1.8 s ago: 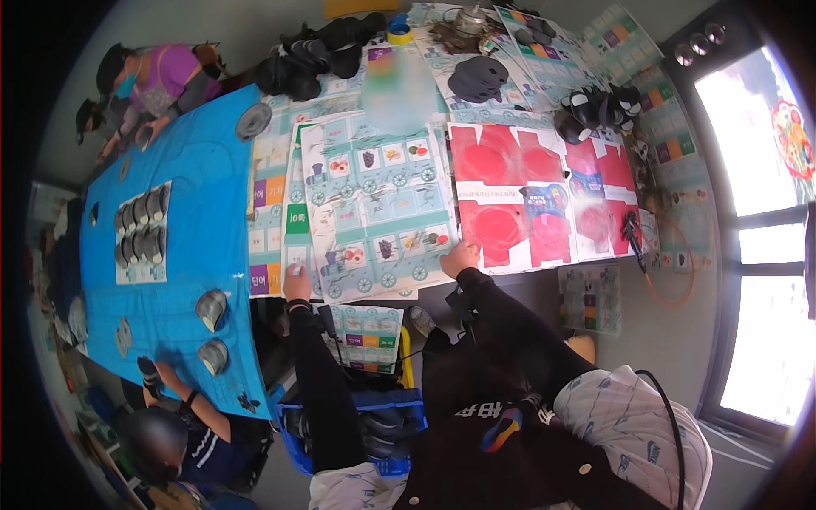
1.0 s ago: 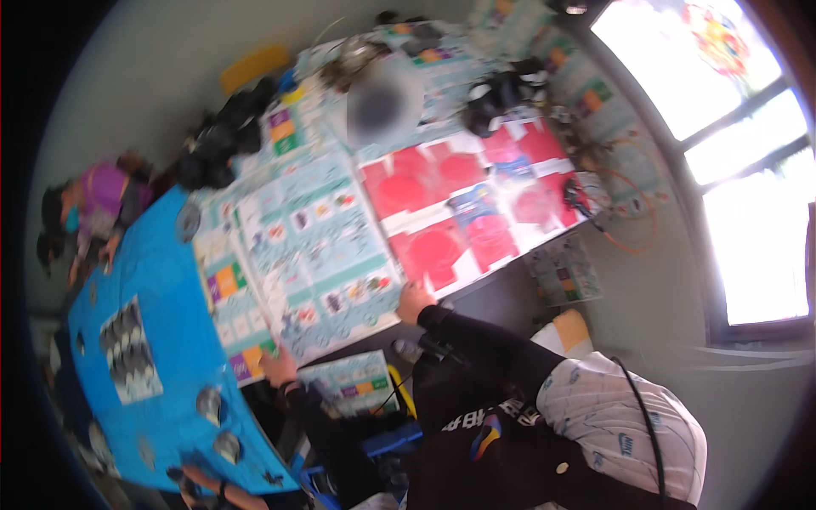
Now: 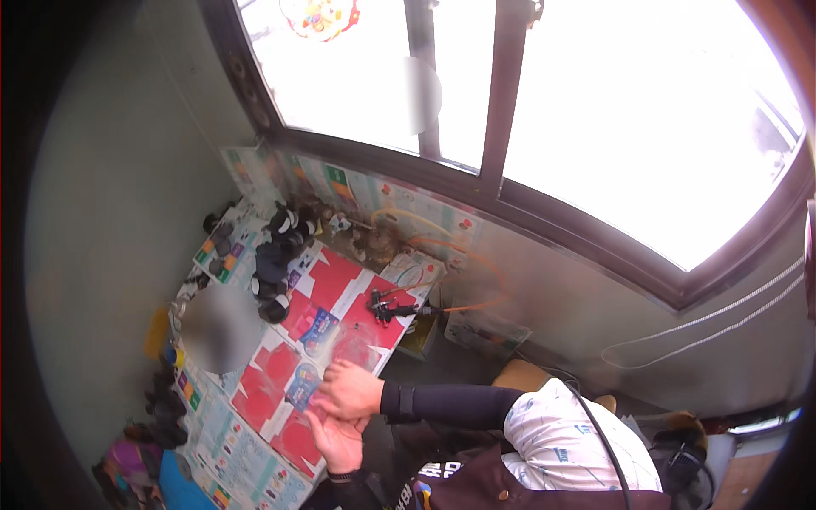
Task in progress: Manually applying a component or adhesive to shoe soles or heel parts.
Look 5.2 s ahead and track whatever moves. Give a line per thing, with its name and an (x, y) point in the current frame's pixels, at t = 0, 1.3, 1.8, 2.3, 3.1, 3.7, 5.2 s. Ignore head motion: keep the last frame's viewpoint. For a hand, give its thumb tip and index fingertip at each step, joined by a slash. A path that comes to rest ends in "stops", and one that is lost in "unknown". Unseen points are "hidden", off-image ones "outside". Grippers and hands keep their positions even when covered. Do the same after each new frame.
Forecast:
black spray gun with orange hose: (386, 307) (381, 303) (381, 295) (361, 322) (344, 324) (341, 323) (344, 334)
black shoe piece with white patch: hidden (304, 386) (332, 378) (340, 341) (337, 347) (339, 346) (333, 348)
left hand: (303, 411)/(333, 390) (310, 414)/(306, 414) (348, 405)/(339, 409) (353, 359)/(346, 363) (348, 365)/(347, 364) (349, 366)/(350, 365) (344, 382)/(341, 382)
right hand: (320, 402)/(329, 392) (398, 315)/(387, 296) (396, 300)/(385, 290) (372, 323)/(367, 321) (357, 323)/(350, 322) (353, 323)/(347, 321) (355, 333)/(351, 330)

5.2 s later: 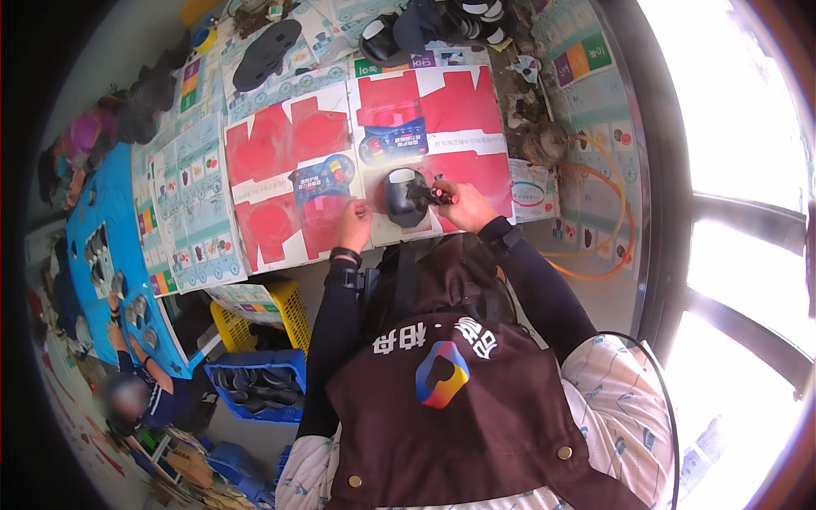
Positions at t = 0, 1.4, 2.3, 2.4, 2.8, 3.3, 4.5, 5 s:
black spray gun with orange hose: (430, 194) (419, 180) (431, 217) (440, 215) (437, 214) (449, 209) (473, 201) (490, 215)
black shoe piece with white patch: (404, 198) (404, 198) (404, 198) (404, 198) (409, 198) (410, 196) (199, 144) (199, 144)
black shoe piece with white patch: (380, 40) (380, 40) (380, 40) (380, 40) (380, 40) (380, 40) (380, 40) (357, 74)
left hand: (368, 208)/(364, 203) (327, 219)/(327, 214) (388, 193)/(389, 197) (390, 195)/(390, 197) (398, 196)/(394, 199) (395, 196)/(388, 200) (287, 85)/(286, 89) (354, 84)/(340, 85)
right hand: (442, 205)/(438, 193) (434, 200)/(426, 182) (445, 230)/(438, 220) (450, 227)/(444, 216) (450, 224)/(445, 215) (464, 220)/(457, 210) (474, 225)/(472, 206) (493, 238)/(489, 220)

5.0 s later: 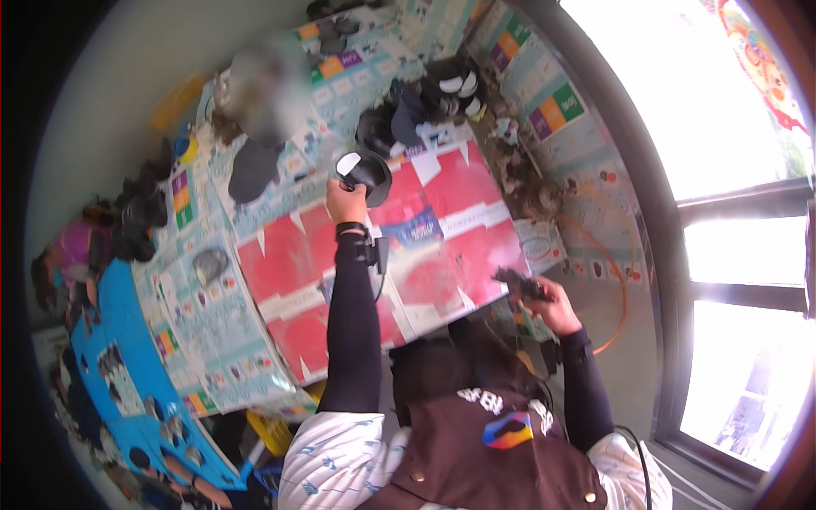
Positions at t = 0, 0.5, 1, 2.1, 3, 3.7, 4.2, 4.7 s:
black spray gun with orange hose: (520, 284) (473, 281) (446, 270) (462, 274) (444, 287) (430, 271) (434, 283) (442, 285)
black shoe piece with white patch: (363, 177) (432, 292) (429, 291) (429, 294) (421, 298) stops
left hand: (358, 185)/(345, 189) (417, 297)/(402, 296) (416, 299)/(403, 291) (415, 301)/(407, 293) (389, 306)/(384, 299) (353, 344)/(349, 337) (352, 343)/(348, 337) (367, 308)/(364, 303)
right hand: (528, 303)/(520, 288) (488, 295)/(478, 282) (462, 280)/(451, 266) (477, 284)/(469, 274) (458, 295)/(446, 284) (445, 285)/(439, 274) (452, 295)/(434, 276) (458, 294)/(445, 280)

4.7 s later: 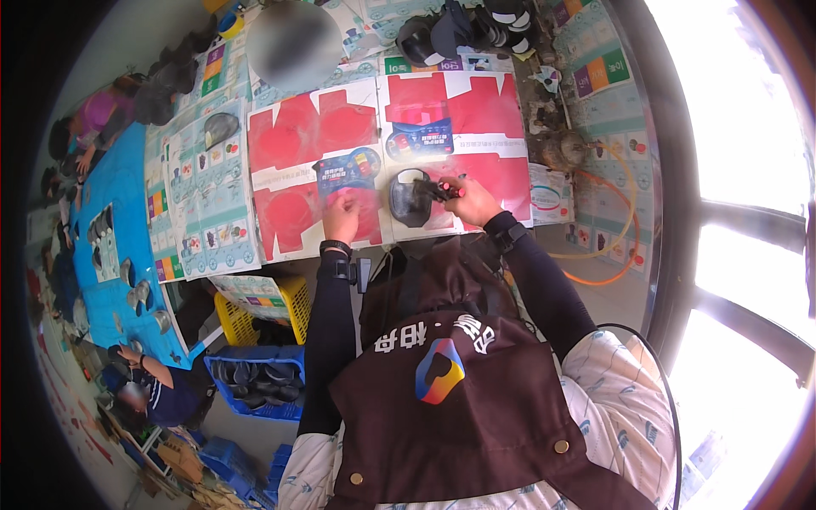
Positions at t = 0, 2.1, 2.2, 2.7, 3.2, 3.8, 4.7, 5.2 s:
black spray gun with orange hose: (435, 190) (455, 191) (459, 183) (489, 181) (506, 180) (507, 203) (499, 205) (455, 201)
black shoe piece with white patch: (409, 198) (421, 198) (419, 197) (401, 206) (216, 168) (223, 161) stops
black shoe piece with white patch: (417, 41) (417, 41) (417, 41) (417, 41) (417, 41) (417, 41) (436, 192) (419, 199)
left hand: (356, 202)/(356, 197) (401, 196)/(396, 198) (399, 195)/(395, 197) (381, 202)/(377, 210) (211, 190)/(214, 186) (401, 68)/(379, 69) (424, 194)/(422, 177) (404, 204)/(395, 199)
right hand: (449, 204)/(440, 187) (467, 209)/(460, 197) (472, 197)/(466, 187) (495, 204)/(486, 189) (511, 202)/(502, 190) (507, 225)/(503, 209) (507, 227)/(501, 217) (468, 217)/(463, 203)

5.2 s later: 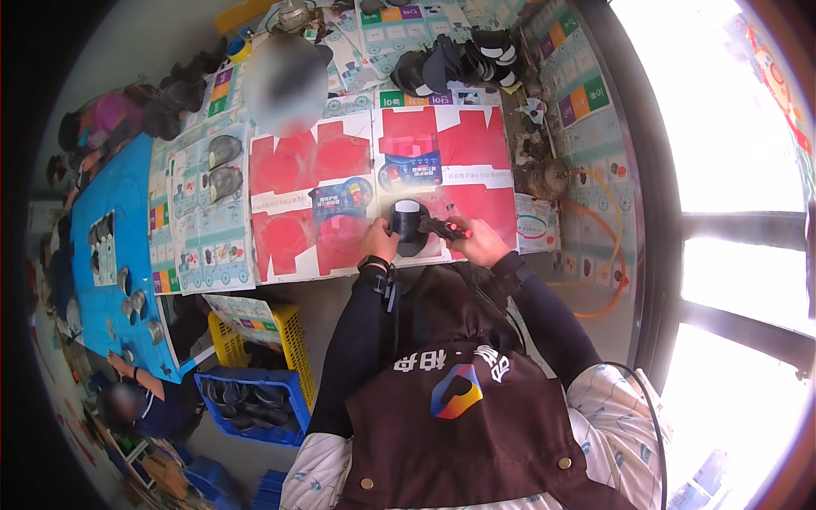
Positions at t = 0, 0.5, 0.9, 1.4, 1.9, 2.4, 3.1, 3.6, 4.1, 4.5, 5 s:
black spray gun with orange hose: (441, 228) (438, 222) (435, 209) (439, 204) (442, 201) (456, 218) (433, 218) (426, 208) (422, 206) (418, 223) (425, 224)
left hand: (395, 233)/(386, 228) (390, 236)/(388, 228) (394, 234)/(392, 227) (395, 234)/(393, 228) (399, 232)/(399, 227) (400, 230)/(399, 225) (362, 234)/(359, 226) (339, 255)/(339, 250) (337, 261)/(338, 254) (337, 260)/(337, 255) (360, 229)/(359, 225)
right hand: (453, 244)/(448, 231) (445, 235)/(439, 222) (443, 225)/(441, 212) (448, 220)/(446, 209) (452, 218)/(450, 209) (462, 236)/(460, 224) (442, 233)/(438, 222) (433, 222)/(433, 212) (429, 222)/(428, 213) (431, 237)/(425, 230) (436, 235)/(431, 226)

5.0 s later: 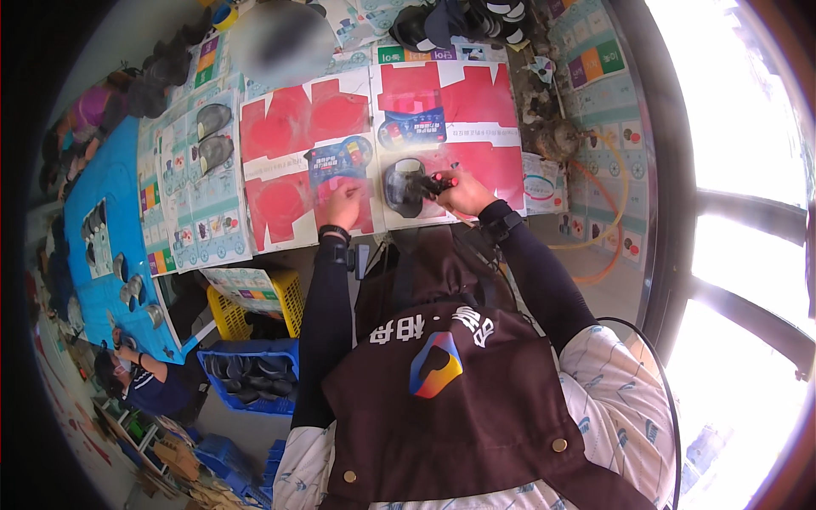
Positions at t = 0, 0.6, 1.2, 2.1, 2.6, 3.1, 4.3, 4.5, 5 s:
black spray gun with orange hose: (430, 184) (435, 194) (445, 193) (446, 202) (492, 161) (488, 173) (498, 209) (496, 191) (487, 182)
black shoe piece with white patch: (404, 187) (410, 187) (415, 187) (420, 186) (329, 179) (214, 192) (218, 186) stops
black shoe piece with white patch: (412, 28) (412, 28) (412, 28) (412, 28) (412, 28) (412, 28) (403, 61) (398, 145) (414, 175)
left hand: (360, 190)/(359, 186) (387, 186)/(386, 187) (397, 186)/(393, 188) (402, 186)/(394, 188) (310, 192)/(310, 188) (217, 213)/(219, 210) (394, 59)/(387, 48) (401, 134)/(406, 131) (408, 237)/(413, 225)
right hand: (442, 195)/(435, 185) (445, 209)/(438, 197) (455, 208)/(448, 195) (458, 214)/(451, 205) (497, 183)/(486, 171) (494, 194)/(483, 180) (499, 233)/(497, 213) (501, 216)/(496, 199) (497, 203)/(486, 188)

